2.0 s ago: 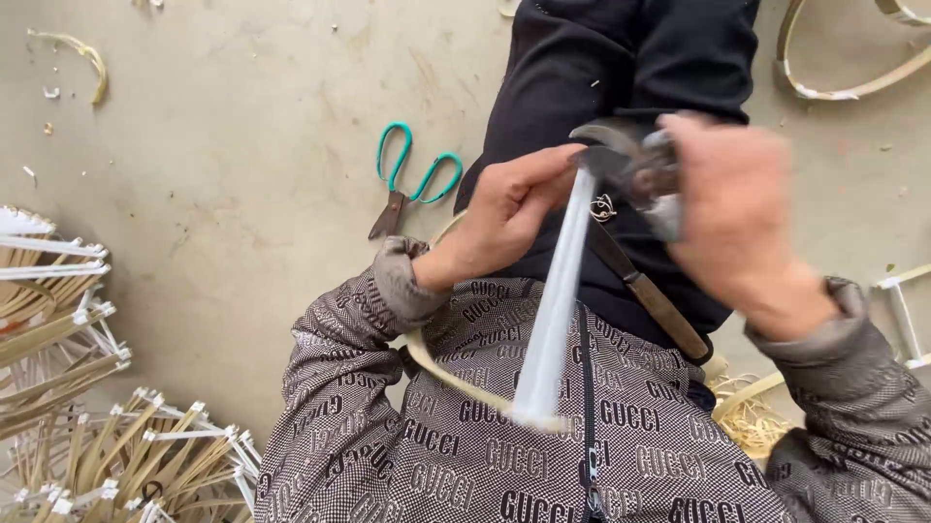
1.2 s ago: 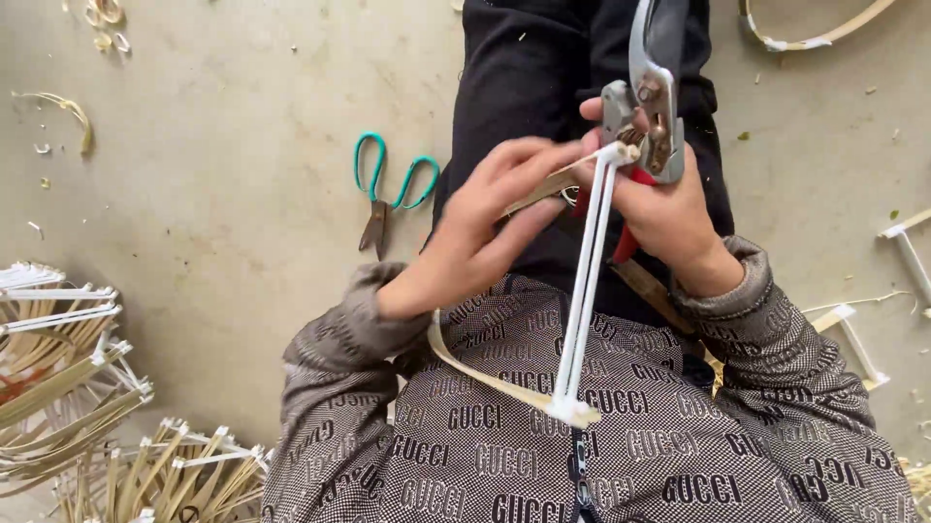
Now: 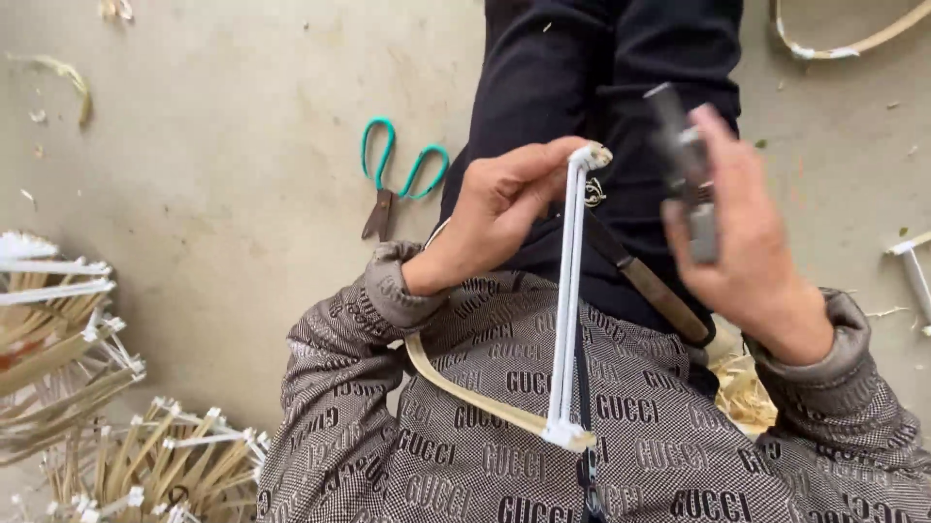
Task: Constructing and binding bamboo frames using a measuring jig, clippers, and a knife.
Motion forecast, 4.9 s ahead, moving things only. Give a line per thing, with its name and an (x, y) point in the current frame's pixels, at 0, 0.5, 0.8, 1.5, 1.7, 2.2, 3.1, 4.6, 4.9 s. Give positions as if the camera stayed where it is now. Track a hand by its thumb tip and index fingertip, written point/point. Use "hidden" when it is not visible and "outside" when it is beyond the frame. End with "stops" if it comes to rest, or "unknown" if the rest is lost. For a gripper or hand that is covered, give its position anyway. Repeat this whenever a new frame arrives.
red-handled pruning shears: (689, 182) (625, 194) (621, 205) (609, 194) (641, 135) (572, 121) stops
U-shaped bamboo frame pair with white crossbars: (545, 305) (531, 304) (522, 307) (518, 311) (503, 289) (501, 88) hidden hidden hidden
U-shaped bamboo frame pair with white crossbars: (844, 29) (844, 29) (844, 29) (844, 29) (844, 29) (844, 29) outside (717, 127) (674, 131)
left hand: (563, 170)/(588, 137) (555, 182)/(585, 146) (553, 189)/(581, 156) (548, 195)/(574, 172) (507, 167)/(533, 141) (372, 46)/outside (543, 92)/(547, 10) (593, 260)/(637, 223) (452, 65)/(498, 3)
right hand: (676, 200)/(707, 108) (630, 234)/(640, 136) (633, 238)/(637, 146) (614, 188)/(625, 162) (616, 160)/(645, 134) (607, 221)/(595, 152) (878, 29)/(905, 28) (736, 173)/(743, 125) (704, 270)/(745, 236)

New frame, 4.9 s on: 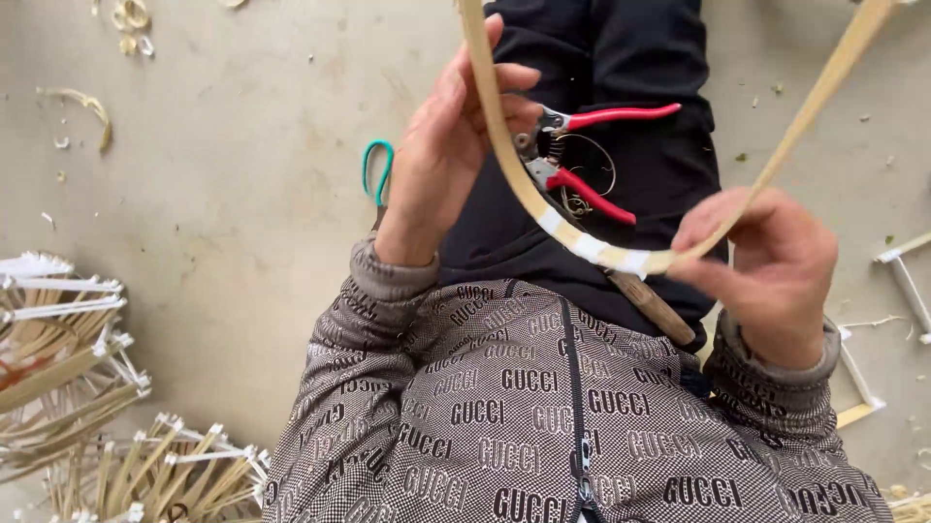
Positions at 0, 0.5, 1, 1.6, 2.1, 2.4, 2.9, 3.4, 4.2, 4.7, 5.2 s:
red-handled pruning shears: (564, 153) (564, 153) (564, 153) (564, 153) (564, 153) (564, 153) (567, 125) (598, 179) (620, 166) (675, 100) (633, 133)
U-shaped bamboo frame pair with white crossbars: (647, 145) (538, 171) (522, 282) (526, 363) (531, 357) (525, 312) (495, 287) (496, 292) (491, 319) (554, 145) (543, 280)
left hand: (450, 80)/(489, 33) (460, 73)/(454, 20) (532, 161)/(551, 127) (560, 269)/(574, 265) (565, 270)/(572, 269) (539, 200)/(560, 184) (511, 178)/(529, 145) (523, 184)/(542, 150) (526, 184)/(551, 168) (445, 244)/(435, 163) (574, 152)/(583, 115)
right hand: (676, 260)/(709, 228) (534, 348)/(544, 319) (565, 189)/(565, 105) (582, 271)/(593, 267) (579, 271)/(587, 274) (584, 180)/(581, 137) (590, 166)/(570, 73) (614, 205)/(599, 134) (610, 162)/(616, 139) (603, 122)/(612, 80) (578, 174)/(587, 142)

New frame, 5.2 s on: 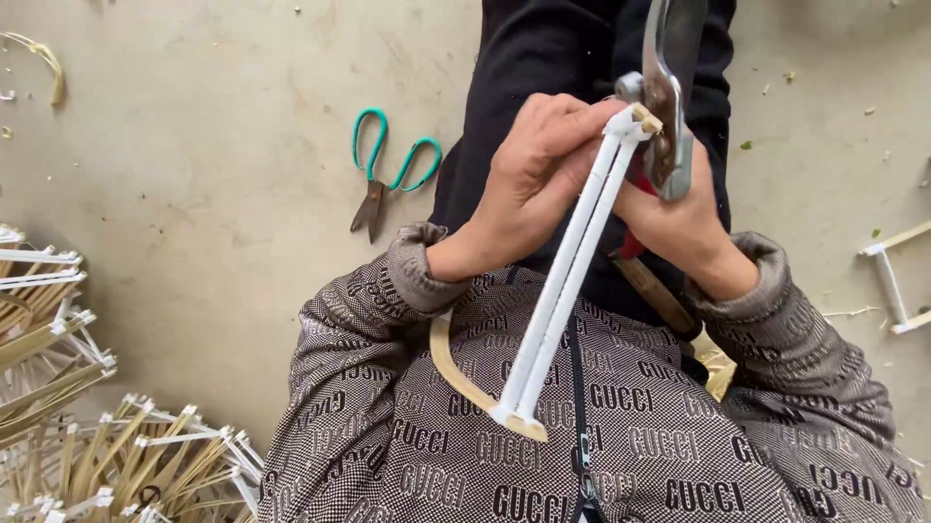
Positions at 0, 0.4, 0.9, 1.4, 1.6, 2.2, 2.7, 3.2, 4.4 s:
red-handled pruning shears: (662, 131) (653, 187) (644, 200) (659, 118) (663, 99) (607, 83) stops
U-shaped bamboo frame pair with white crossbars: (553, 283) (536, 296) (518, 313) (526, 329) (483, 204) (594, 157) (723, 149) hidden hidden
left hand: (602, 153)/(617, 114) (568, 177)/(597, 151) (573, 205)/(602, 175) (563, 202)/(596, 180) (486, 105)/(507, 63) (444, 83)/(450, 25) (650, 181)/(686, 52) (508, 84)/(516, 18) (563, 100)/(584, 51)
right hand: (599, 174)/(611, 138) (650, 209)/(657, 144) (631, 214)/(641, 133) (641, 131)/(668, 112) (627, 141)/(683, 64) (736, 146)/(712, 98) (749, 171)/(741, 124) outside (625, 305)/(631, 285)

